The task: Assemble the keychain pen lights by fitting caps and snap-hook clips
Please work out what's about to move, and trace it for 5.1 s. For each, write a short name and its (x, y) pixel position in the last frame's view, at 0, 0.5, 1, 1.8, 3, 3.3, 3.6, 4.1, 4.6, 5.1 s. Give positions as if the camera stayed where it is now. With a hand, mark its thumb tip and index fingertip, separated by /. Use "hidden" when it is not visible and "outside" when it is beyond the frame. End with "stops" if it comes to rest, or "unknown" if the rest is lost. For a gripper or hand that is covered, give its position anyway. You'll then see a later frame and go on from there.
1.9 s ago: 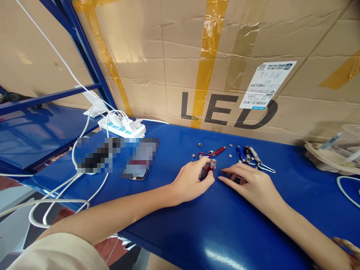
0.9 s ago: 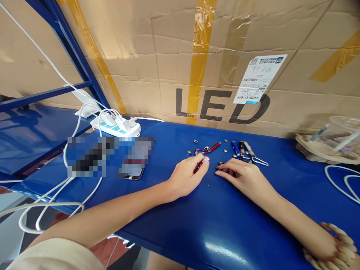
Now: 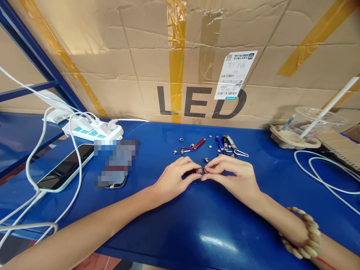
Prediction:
red pen light body: (196, 171) (194, 170) (189, 165) (188, 164) (191, 162) (191, 161) (193, 164) (191, 165) (191, 167) (192, 168)
small silver button cell: (202, 171) (199, 169) (192, 164) (191, 163) hidden hidden hidden hidden hidden hidden
small silver button cell: (206, 160) (206, 160) (206, 160) (206, 160) (203, 162) (202, 161) (202, 162) (202, 161) (201, 162) (199, 168)
left hand: (199, 173)/(203, 173) (198, 171)/(201, 172) (194, 164)/(197, 168) (193, 164)/(196, 168) (192, 163)/(193, 163) (193, 163)/(193, 158) (194, 163)/(193, 158) (196, 167)/(196, 165) (198, 171)/(200, 163) (199, 173)/(203, 167)
right hand: (204, 175)/(207, 178) (204, 171)/(201, 171) (202, 174)/(198, 167) (205, 164)/(208, 157) (209, 159)/(201, 154) (208, 161)/(202, 155) (207, 161)/(202, 155) (207, 161)/(206, 161) (210, 167)/(202, 165) (206, 173)/(201, 174)

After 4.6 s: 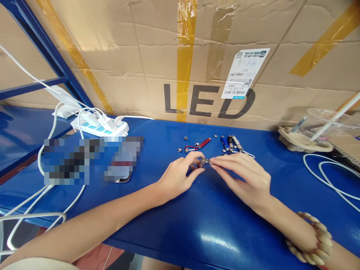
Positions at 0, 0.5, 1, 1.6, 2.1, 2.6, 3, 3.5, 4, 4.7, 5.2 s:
red pen light body: (196, 165) (197, 167) (198, 168) (198, 168) (203, 173) (201, 171) (198, 169) (198, 167) (196, 166) stops
small silver button cell: (215, 136) (215, 136) (215, 136) (215, 136) hidden hidden hidden (212, 146) (210, 147) (208, 162) (206, 164)
left hand: (203, 170)/(205, 161) (204, 172)/(208, 166) (203, 171)/(208, 166) (200, 171)/(206, 168) (203, 176)/(211, 173) (203, 175)/(209, 173) (200, 172)/(208, 169) stops
right hand: (216, 166)/(208, 163) (211, 172)/(206, 172) (210, 170)/(207, 168) (217, 154)/(217, 138) (210, 152)/(212, 135) (210, 156)/(208, 139) (216, 155)/(210, 143) (215, 160)/(210, 146) (215, 160)/(208, 148) (217, 158)/(208, 143) (213, 169)/(205, 165)

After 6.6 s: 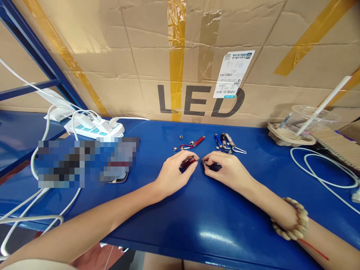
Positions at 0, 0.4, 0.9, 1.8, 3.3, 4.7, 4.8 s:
red pen light body: (188, 162) (188, 162) (190, 159) (192, 161) (193, 172) (195, 163) (194, 163)
silver end cap: (204, 162) (203, 160) (205, 157) (203, 160) (202, 172) (202, 163) (202, 163)
left hand: (195, 162)/(198, 161) (195, 161)/(197, 161) (195, 160)/(199, 160) (197, 162)/(200, 162) (198, 173)/(194, 176) (197, 164)/(202, 163) (197, 164)/(202, 164)
right hand: (207, 165)/(210, 170) (204, 163)/(200, 158) (203, 160)/(202, 156) (206, 163)/(204, 159) (200, 174)/(209, 177) (204, 164)/(202, 162) (204, 164)/(203, 164)

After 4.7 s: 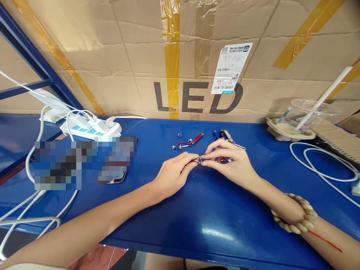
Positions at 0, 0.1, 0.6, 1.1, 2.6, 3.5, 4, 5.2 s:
red pen light body: (193, 161) (192, 161) (192, 166) (193, 168) (193, 163) (191, 169) (191, 167) (193, 165)
silver end cap: (200, 160) (200, 160) (200, 165) (200, 168) (199, 163) (197, 169) (197, 167) (198, 164)
left hand: (195, 162)/(200, 160) (195, 162)/(200, 161) (195, 168)/(201, 160) (196, 170)/(201, 170) (194, 164)/(199, 166) (195, 168)/(192, 172) (195, 167)/(193, 170) (195, 164)/(199, 167)
right hand: (202, 161)/(200, 160) (202, 162)/(201, 161) (201, 165)/(204, 171) (196, 170)/(209, 174) (203, 164)/(200, 162) (195, 169)/(204, 175) (194, 168)/(201, 172) (201, 167)/(200, 166)

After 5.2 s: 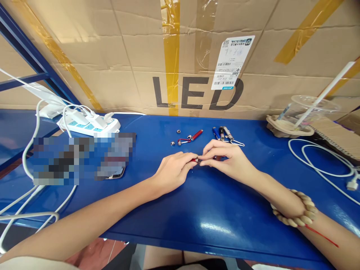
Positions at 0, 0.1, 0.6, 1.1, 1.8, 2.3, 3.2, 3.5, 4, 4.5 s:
red pen light body: (192, 160) (193, 161) (192, 164) (191, 164) (183, 155) (181, 161) hidden hidden (185, 155) (184, 161)
silver end cap: (197, 160) (198, 160) (198, 165) (197, 163) (187, 151) (185, 160) hidden hidden (188, 152) (185, 162)
left hand: (194, 160)/(198, 162) (194, 161)/(197, 165) (194, 166)/(195, 168) (194, 164)/(197, 165) (189, 152)/(188, 159) (188, 158)/(181, 165) (183, 155)/(184, 163) (185, 155)/(187, 152) (190, 152)/(192, 156) (185, 147)/(186, 163)
right hand: (200, 162)/(199, 161) (202, 162)/(200, 165) (200, 164)/(205, 170) (194, 163)/(203, 170) (208, 150)/(214, 151) (205, 155)/(210, 152) (201, 162)/(198, 160) (199, 162)/(194, 158) (204, 156)/(195, 155) (199, 162)/(191, 155)

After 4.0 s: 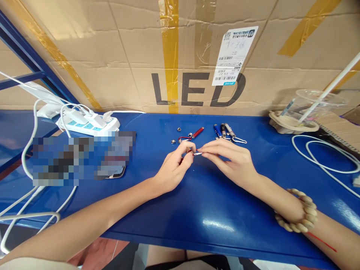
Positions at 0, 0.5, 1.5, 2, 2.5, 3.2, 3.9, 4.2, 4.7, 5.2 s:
red pen light body: (186, 154) (184, 160) (185, 164) (186, 161) (197, 161) (197, 161) (187, 163) (188, 166) (192, 166) (195, 163)
silver end cap: (189, 151) (186, 160) (189, 159) (190, 158) (200, 160) (199, 159) (190, 160) (192, 162) (196, 166) (200, 162)
red snap-hook clip: (198, 153) (197, 157) (199, 166) (203, 148) (199, 156) (200, 158) (197, 156) (198, 159) (202, 163) (204, 163)
left hand: (191, 151)/(193, 154) (186, 145)/(187, 161) (194, 158)/(188, 173) (197, 159)/(195, 164) (204, 163)/(198, 173) (208, 161)/(208, 167) (200, 165)/(186, 167) (198, 167)/(189, 171) (197, 174)/(197, 168) (198, 165)/(197, 166)
right hand: (205, 154)/(195, 153) (200, 160)/(192, 154) (197, 167)/(189, 161) (206, 154)/(194, 146) (207, 160)/(191, 151) (206, 160)/(191, 157) (200, 164)/(188, 151) (199, 164)/(188, 153) (198, 168)/(197, 165) (199, 165)/(201, 156)

